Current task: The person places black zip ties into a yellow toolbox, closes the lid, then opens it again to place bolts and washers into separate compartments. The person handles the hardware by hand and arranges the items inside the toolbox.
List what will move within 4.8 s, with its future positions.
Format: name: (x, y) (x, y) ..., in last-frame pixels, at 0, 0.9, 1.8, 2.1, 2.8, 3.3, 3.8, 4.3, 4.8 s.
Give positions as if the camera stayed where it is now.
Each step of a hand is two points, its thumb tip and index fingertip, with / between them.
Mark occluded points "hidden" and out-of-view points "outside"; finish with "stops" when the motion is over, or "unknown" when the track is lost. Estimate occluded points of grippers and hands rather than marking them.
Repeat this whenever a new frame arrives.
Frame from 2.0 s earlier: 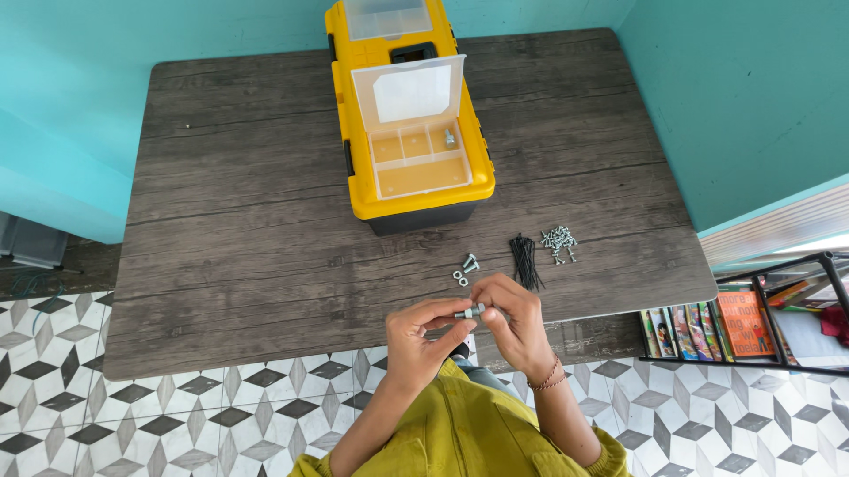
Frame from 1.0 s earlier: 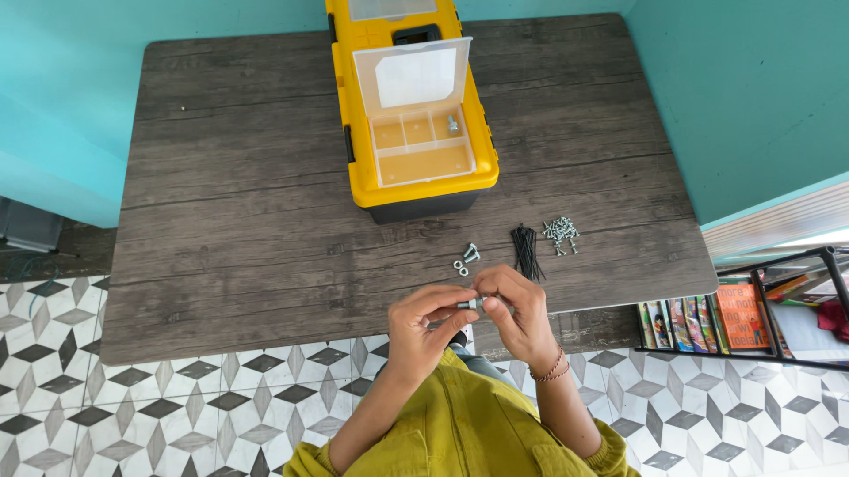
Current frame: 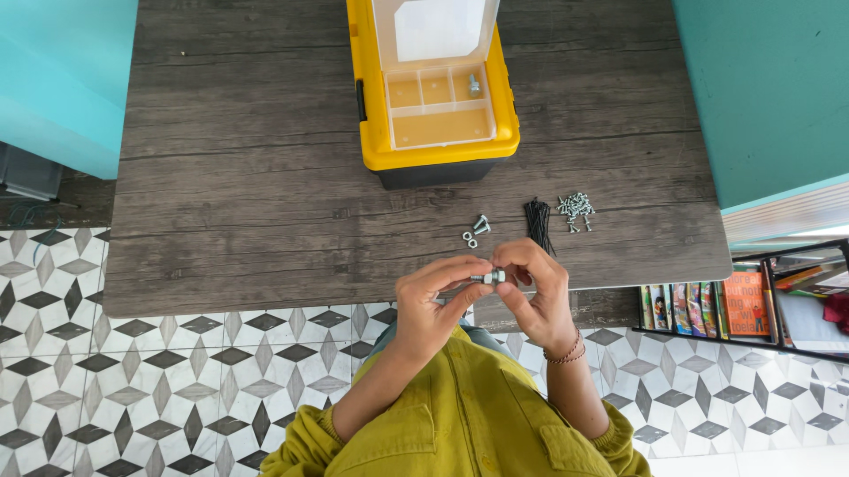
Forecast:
right hand: (502, 280)/(500, 264) (507, 282)/(496, 271) (504, 260)/(495, 292) (508, 279)/(501, 272) (502, 270)/(496, 275) (505, 270)/(498, 278) (509, 275)/(505, 285) (504, 280)/(497, 275) (502, 278)/(498, 276)

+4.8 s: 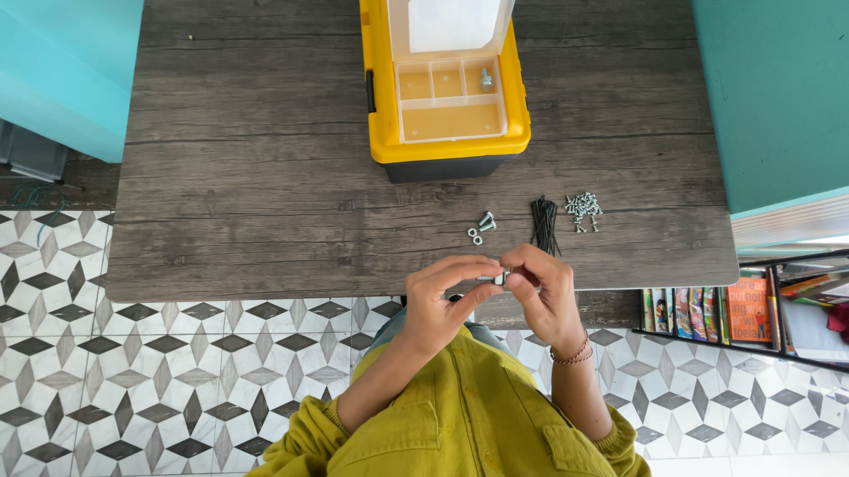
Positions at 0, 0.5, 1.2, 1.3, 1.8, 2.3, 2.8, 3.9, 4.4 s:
large silver bolt with nut: (496, 278) (498, 280) (498, 280) (495, 279) (494, 272) (491, 275) (492, 279) (488, 264) (483, 182)
left hand: (499, 288)/(495, 269) (502, 291)/(498, 270) (500, 290)/(496, 270) (499, 288)/(495, 269) (498, 285)/(494, 261) (492, 284)/(492, 264) (489, 282)/(497, 267) (483, 264)/(474, 240) (463, 175)/(454, 161)
right hand: (511, 273)/(506, 270) (513, 269)/(506, 269) (508, 270)/(506, 272) (507, 276)/(505, 271) (516, 266)/(504, 261) (496, 289)/(502, 266) (496, 298)/(504, 268) (487, 280)/(491, 255) (491, 192)/(492, 173)

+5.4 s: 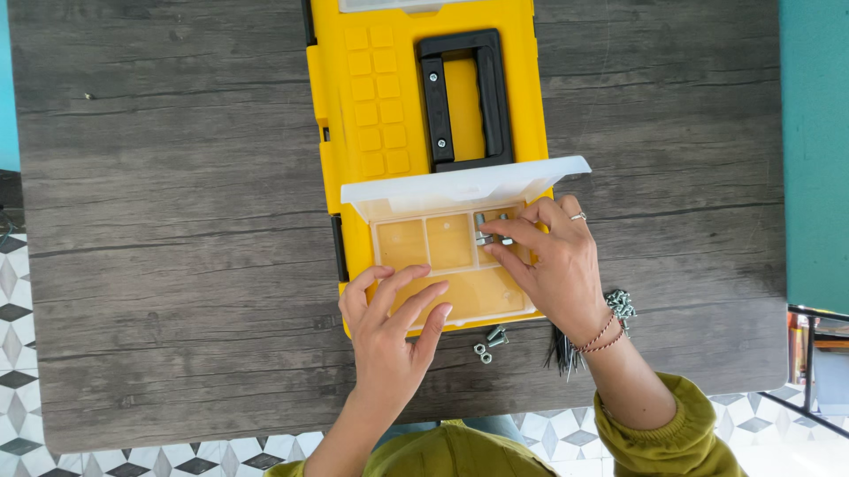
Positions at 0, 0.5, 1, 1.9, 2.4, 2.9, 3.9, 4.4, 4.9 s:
large silver bolt with nut: (496, 240) (497, 235) (505, 226) (498, 222) (510, 232) stops
smaller silver hex bolt: (497, 342) (497, 342) (497, 342) (497, 342) (497, 342) (497, 342) (497, 342) (503, 345) (515, 358)
small silver hex nut: (479, 348) (479, 348) (479, 348) (479, 348) (479, 348) (479, 348) (479, 348) (483, 351) (481, 381)
left hand: (446, 307)/(440, 288) (452, 305)/(440, 282) (453, 304)/(441, 280) (452, 304)/(440, 280) (453, 302)/(441, 278) (435, 318)/(433, 312) (467, 351)/(472, 332) (473, 340)/(478, 326) (474, 356)/(472, 341)
right hand: (490, 250)/(488, 227) (489, 246)/(487, 219) (517, 248)/(516, 216) (510, 240)/(506, 220) (508, 243)/(507, 217) (562, 273)/(568, 255) (513, 350)/(515, 333) (502, 336)/(508, 322) (512, 343)/(519, 335)

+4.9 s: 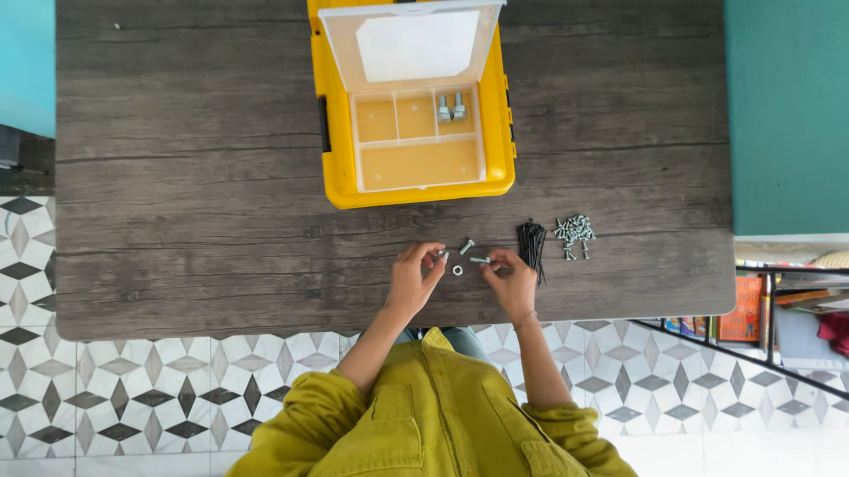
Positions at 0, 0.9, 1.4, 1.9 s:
smaller silver hex bolt: (482, 260) (475, 349) (457, 337) (453, 329)
small silver hex nut: (442, 253) (450, 360) (437, 366) (437, 359)
left hand: (445, 261)/(443, 247) (450, 339)/(452, 314) (429, 337)/(442, 316) (436, 332)/(444, 312)
right hand: (484, 264)/(491, 256) (479, 343)/(488, 321) (465, 330)/(463, 310) (468, 321)/(456, 306)

